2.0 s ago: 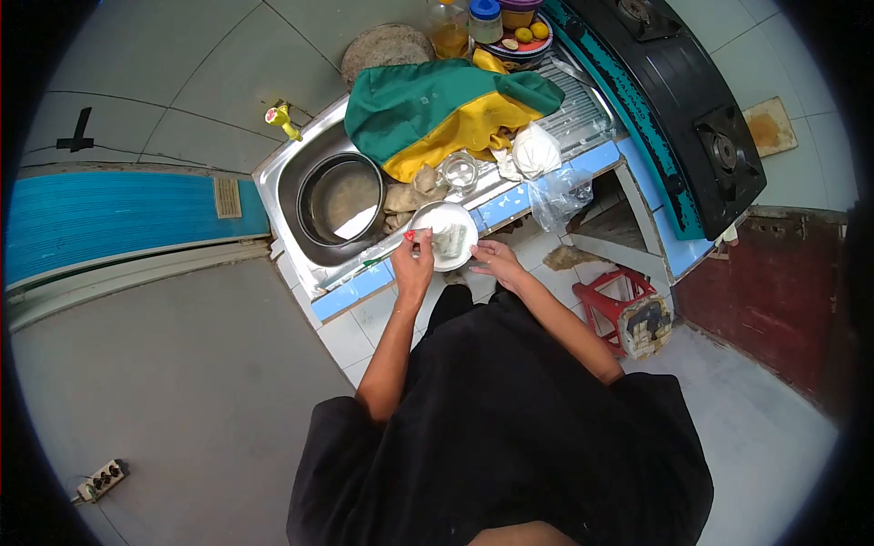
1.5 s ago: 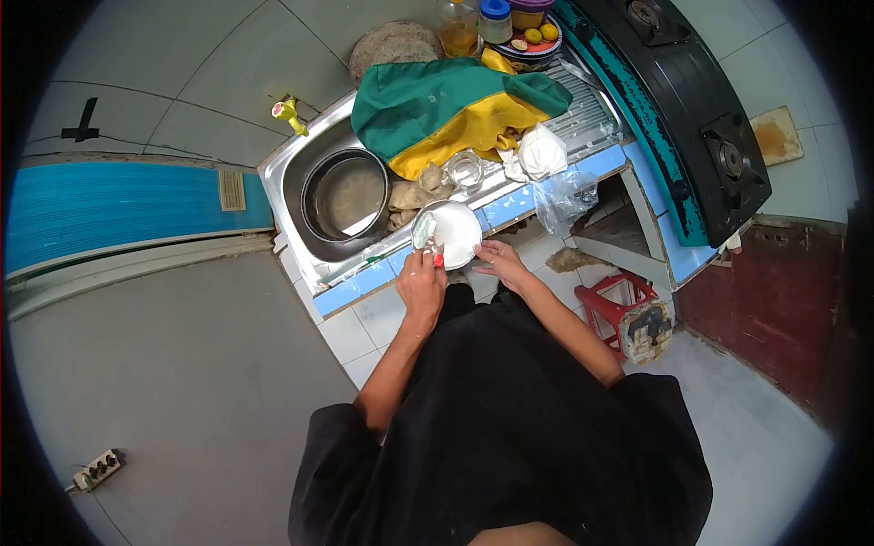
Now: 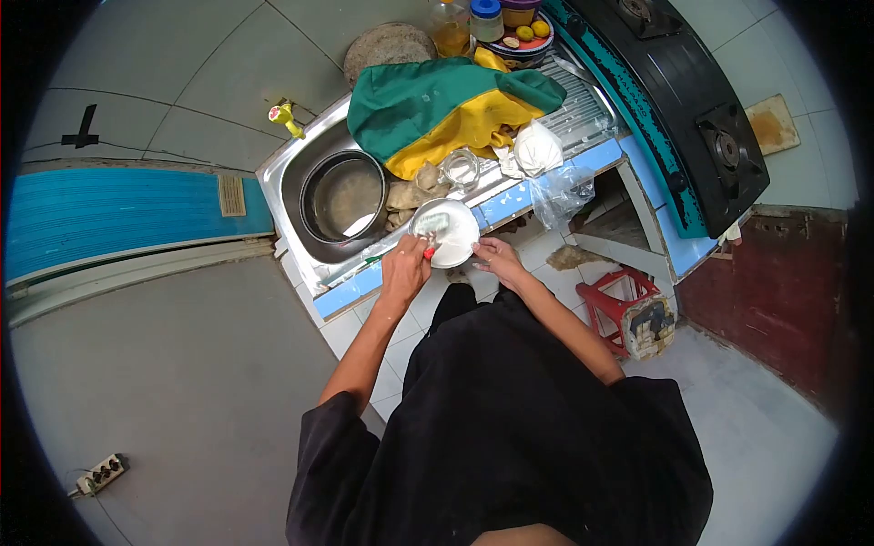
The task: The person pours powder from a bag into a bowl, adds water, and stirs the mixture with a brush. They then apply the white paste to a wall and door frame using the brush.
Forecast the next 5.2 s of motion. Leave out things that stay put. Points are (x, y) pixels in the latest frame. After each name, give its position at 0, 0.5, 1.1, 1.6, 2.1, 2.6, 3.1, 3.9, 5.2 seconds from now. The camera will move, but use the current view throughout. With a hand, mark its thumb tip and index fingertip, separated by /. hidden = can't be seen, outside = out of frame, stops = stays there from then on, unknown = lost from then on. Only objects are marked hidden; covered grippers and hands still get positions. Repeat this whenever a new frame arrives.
paintbrush with red-tipped handle: (432, 238) (438, 247) (435, 241) (432, 234) (425, 233) (425, 229) (427, 229) (427, 217) (416, 224)
left hand: (425, 252)/(430, 240) (435, 260)/(438, 252) (434, 252)/(433, 242) (431, 226)/(429, 226) (418, 226)/(427, 233) (414, 222)/(423, 231) (419, 219)/(427, 231) (433, 211)/(424, 210) (418, 218)/(407, 219)

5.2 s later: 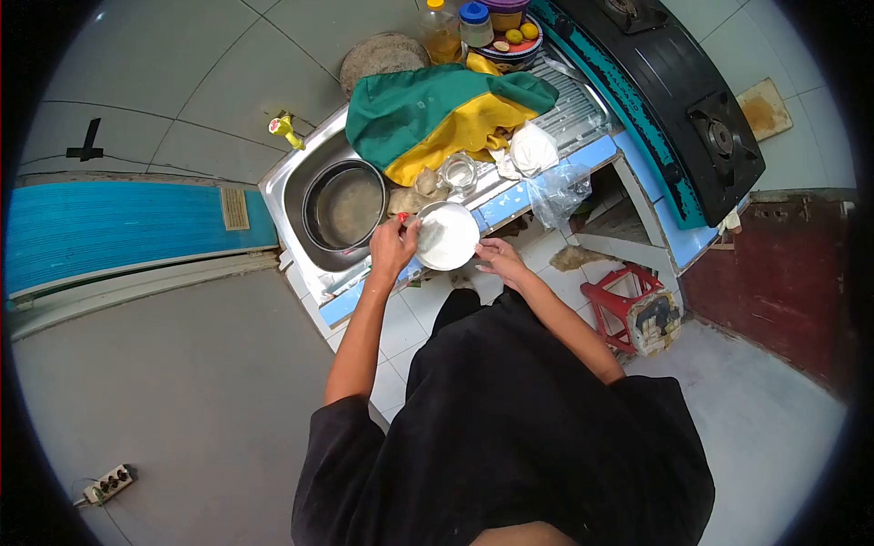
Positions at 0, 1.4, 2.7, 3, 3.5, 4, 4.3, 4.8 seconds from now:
paintbrush with red-tipped handle: (417, 228) (415, 225) (449, 248) (425, 226) (452, 250) (438, 214) (447, 242) (436, 216)
left hand: (418, 222)/(408, 223) (417, 220)/(408, 224) (444, 250)/(443, 244) (427, 231)/(424, 227) (448, 253)/(449, 247) (437, 223)/(435, 220) (448, 244)/(446, 239) (436, 222)/(434, 215)

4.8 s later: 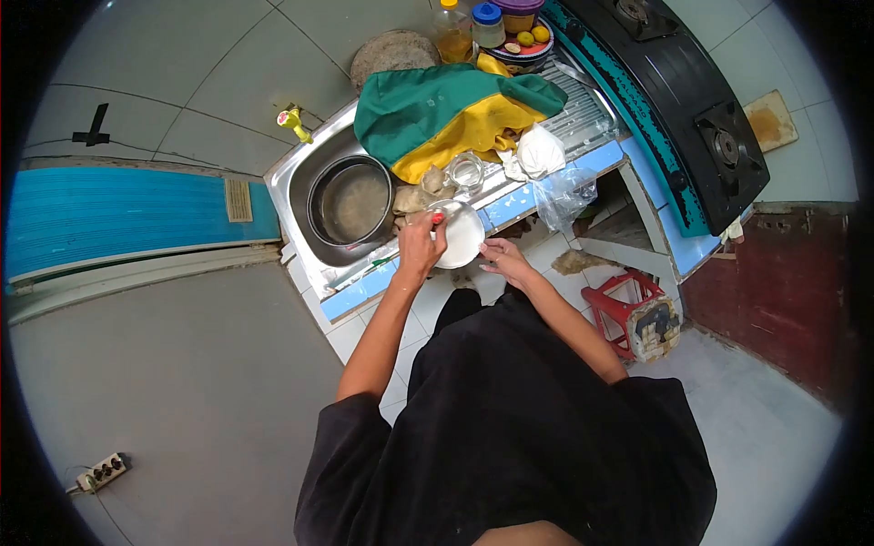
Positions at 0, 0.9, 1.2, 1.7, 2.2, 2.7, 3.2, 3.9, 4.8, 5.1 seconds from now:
paintbrush with red-tipped handle: (442, 214) (429, 234) (431, 235) (444, 243) (442, 233) (434, 228) (408, 235) stops
clear drinking glass: (467, 171) (467, 171) (467, 171) (467, 171) (467, 171) (467, 171) (470, 174) (466, 194) stops
left hand: (442, 220)/(440, 213) (426, 242)/(426, 233) (426, 248)/(431, 235) (439, 252)/(439, 245) (438, 238)/(436, 231) (433, 234)/(429, 231) (393, 230)/(399, 238) (393, 232)/(401, 249) stops
right hand: (479, 245)/(482, 242) (479, 249)/(483, 238) (480, 248)/(483, 237) (479, 242)/(480, 237) (477, 239)/(480, 239) (477, 195)/(491, 159) (470, 192)/(476, 155) (479, 216)/(466, 178) (481, 209)/(454, 186) (481, 208)/(455, 186)

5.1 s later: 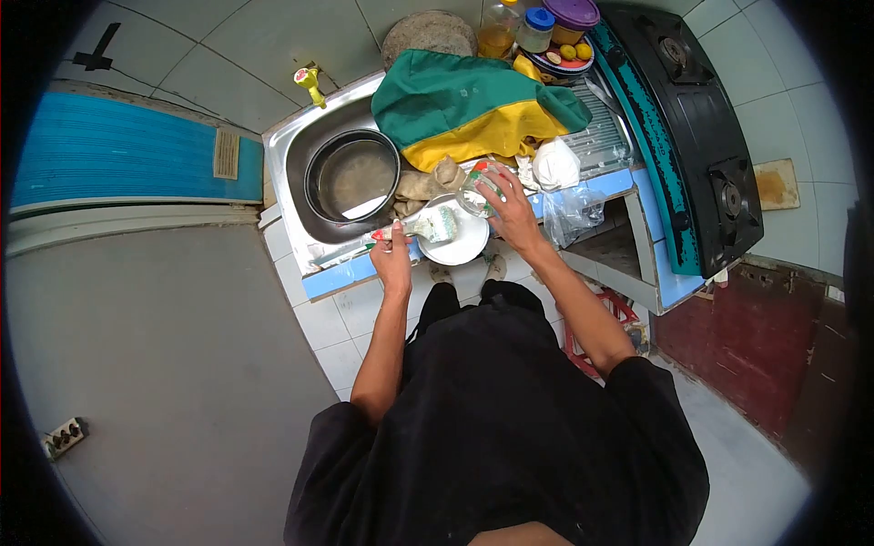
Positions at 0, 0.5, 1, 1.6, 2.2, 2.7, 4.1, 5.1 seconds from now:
paintbrush with red-tipped handle: (417, 228) (415, 228) (420, 230) (441, 224) (453, 217) (459, 247) (446, 226) (450, 223)
clear drinking glass: (481, 190) (481, 189) (495, 175) (490, 171) stops
left hand: (398, 221)/(405, 238) (399, 222)/(405, 240) (413, 223)/(410, 225) (439, 231)/(435, 223) (451, 232)/(454, 222) (458, 253)/(455, 245) (449, 219)/(441, 219) (450, 218)/(442, 218)
right hand: (496, 211)/(478, 184) (490, 210)/(483, 178) (487, 190)/(507, 161) (481, 188)/(506, 156) (484, 243)/(498, 233) (487, 240)/(492, 227) stops

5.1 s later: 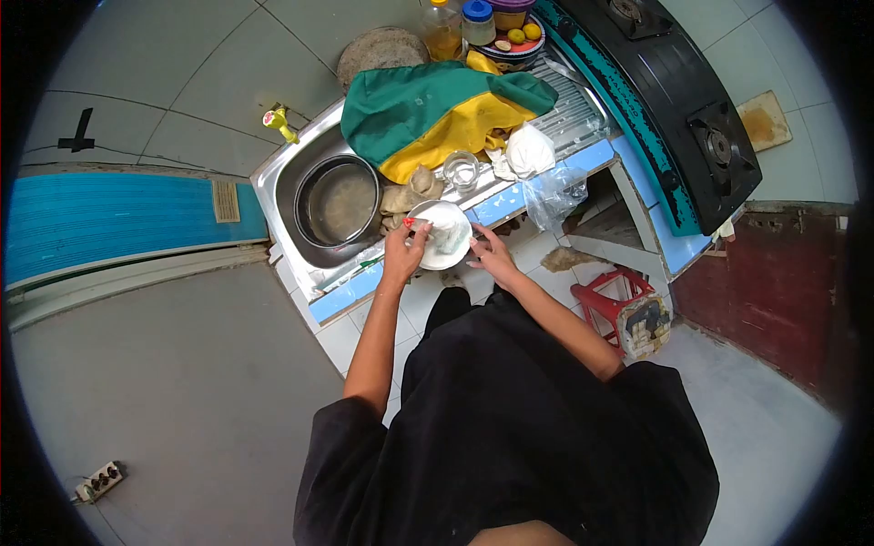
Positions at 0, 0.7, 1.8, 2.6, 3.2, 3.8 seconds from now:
paintbrush with red-tipped handle: (429, 229) (412, 230) (443, 240) (438, 241) (447, 239) (429, 230)
left hand: (427, 225)/(421, 226) (408, 220)/(400, 223) (437, 257)/(442, 242) (439, 245)/(437, 240) (434, 254)/(446, 238) (419, 242)/(424, 233)

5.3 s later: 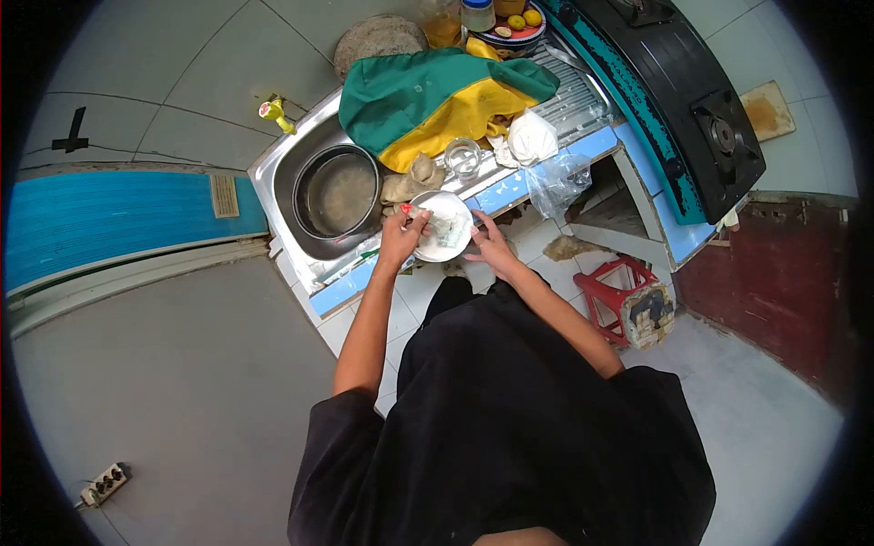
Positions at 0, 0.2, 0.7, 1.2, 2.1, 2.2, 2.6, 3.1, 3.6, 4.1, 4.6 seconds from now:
bowl of white paste: (438, 227) (439, 226) (437, 226) (442, 229) (539, 254) (563, 264) (640, 304) (677, 338) (704, 350) (721, 368) (743, 390)
paintbrush with red-tipped handle: (427, 221) (423, 214) (419, 226) (423, 229) (551, 270) (578, 280) (672, 315) (704, 364) (720, 372) (740, 384) (769, 401)
left hand: (428, 212)/(428, 221) (421, 206)/(423, 217) (416, 237)/(414, 230) (420, 239)/(420, 232) (547, 279)/(546, 269) (576, 284)/(573, 276) (658, 317)/(673, 318) (696, 365)/(705, 364) (717, 367)/(723, 370) (739, 377)/(742, 383) (767, 397)/(770, 400)
right hand: (470, 228)/(473, 212) (471, 228)/(474, 212) (470, 228)/(474, 212) (468, 240)/(477, 217) (561, 284)/(568, 267) (584, 295)/(588, 277) (650, 335)/(653, 317) (676, 370)/(677, 358) (698, 383)/(694, 374) (712, 397)/(706, 391) (735, 417)/(729, 409)

